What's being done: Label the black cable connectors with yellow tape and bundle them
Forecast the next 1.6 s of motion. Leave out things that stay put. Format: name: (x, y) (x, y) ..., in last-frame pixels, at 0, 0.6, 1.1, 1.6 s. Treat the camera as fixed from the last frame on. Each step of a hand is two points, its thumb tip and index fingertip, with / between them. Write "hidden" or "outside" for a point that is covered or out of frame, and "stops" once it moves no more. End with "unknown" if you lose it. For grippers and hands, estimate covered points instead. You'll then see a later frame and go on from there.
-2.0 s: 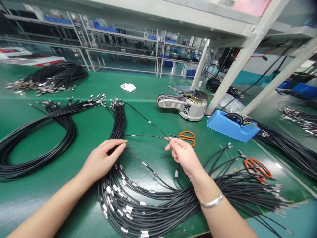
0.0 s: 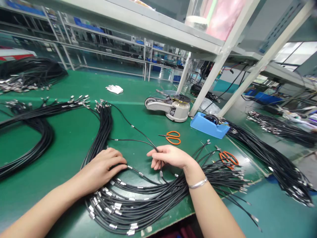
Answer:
single black cable: (151, 143) (152, 152) (141, 171) (127, 170)
left hand: (126, 166)/(128, 166) (125, 167)/(130, 166) (124, 167)/(135, 153) (120, 153)/(120, 157)
right hand: (151, 156)/(148, 158) (154, 166)/(154, 167) (150, 178)/(145, 190) (127, 179)/(128, 178)

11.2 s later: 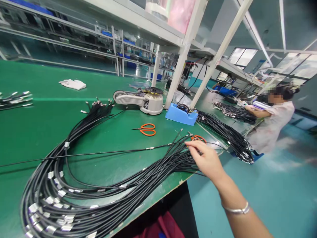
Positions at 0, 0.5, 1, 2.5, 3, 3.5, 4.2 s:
single black cable: (119, 151) (124, 151) (114, 149) (163, 145) (174, 144) (197, 155) (263, 189)
right hand: (192, 147)/(186, 145) (176, 142)/(171, 141) (171, 143)/(167, 144) (213, 161)/(210, 159) (246, 173)/(238, 170) (273, 185)/(263, 182) (276, 197)/(264, 181)

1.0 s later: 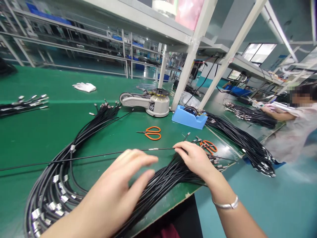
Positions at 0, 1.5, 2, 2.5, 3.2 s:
single black cable: (119, 153) (169, 151) (181, 151) (208, 166) (299, 223)
right hand: (178, 149)/(173, 149) (227, 174)/(224, 171) (271, 193)/(260, 188) (314, 217)/(296, 209) outside/(301, 211)

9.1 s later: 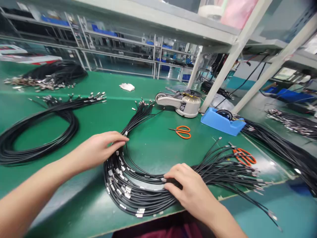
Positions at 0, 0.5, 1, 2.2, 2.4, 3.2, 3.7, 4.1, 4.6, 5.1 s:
small bunch of black cables: (149, 174) (153, 164) (157, 137) (145, 157) (145, 158) (146, 159) (141, 157) (141, 157) (145, 160) (142, 158)
left hand: (125, 145)/(128, 144) (132, 147)/(137, 150) (116, 150)/(122, 146) (134, 172)/(135, 175) (134, 166)/(135, 170) (132, 160)/(136, 162) (125, 151)/(129, 153) (115, 148)/(120, 145) (116, 178)/(118, 183) (119, 149)/(123, 150)
right hand: (168, 183)/(165, 181) (164, 175)/(159, 172) (160, 147)/(155, 146) (143, 160)/(144, 169) (143, 161)/(144, 170) (143, 163)/(148, 173) (138, 164)/(139, 167) (141, 162)/(146, 171) (138, 173)/(137, 175) (135, 170)/(142, 175)

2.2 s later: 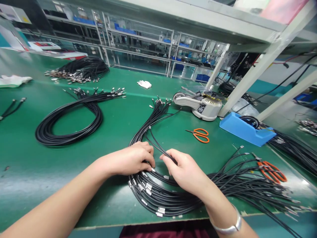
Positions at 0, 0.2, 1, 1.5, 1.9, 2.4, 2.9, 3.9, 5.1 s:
left hand: (154, 168)/(154, 171) (155, 161)/(156, 166) (154, 156)/(157, 158) (147, 146)/(150, 148) (139, 142)/(143, 140) (140, 171)/(141, 176) (143, 143)/(145, 144) (140, 126)/(146, 125) (156, 156)/(158, 163)
right hand: (165, 157)/(165, 166) (165, 158)/(165, 167) (165, 160)/(169, 171) (160, 161)/(160, 164) (163, 159)/(168, 168) (161, 169)/(159, 171) (160, 166)/(165, 172) (158, 162)/(168, 173) (156, 164)/(159, 172)

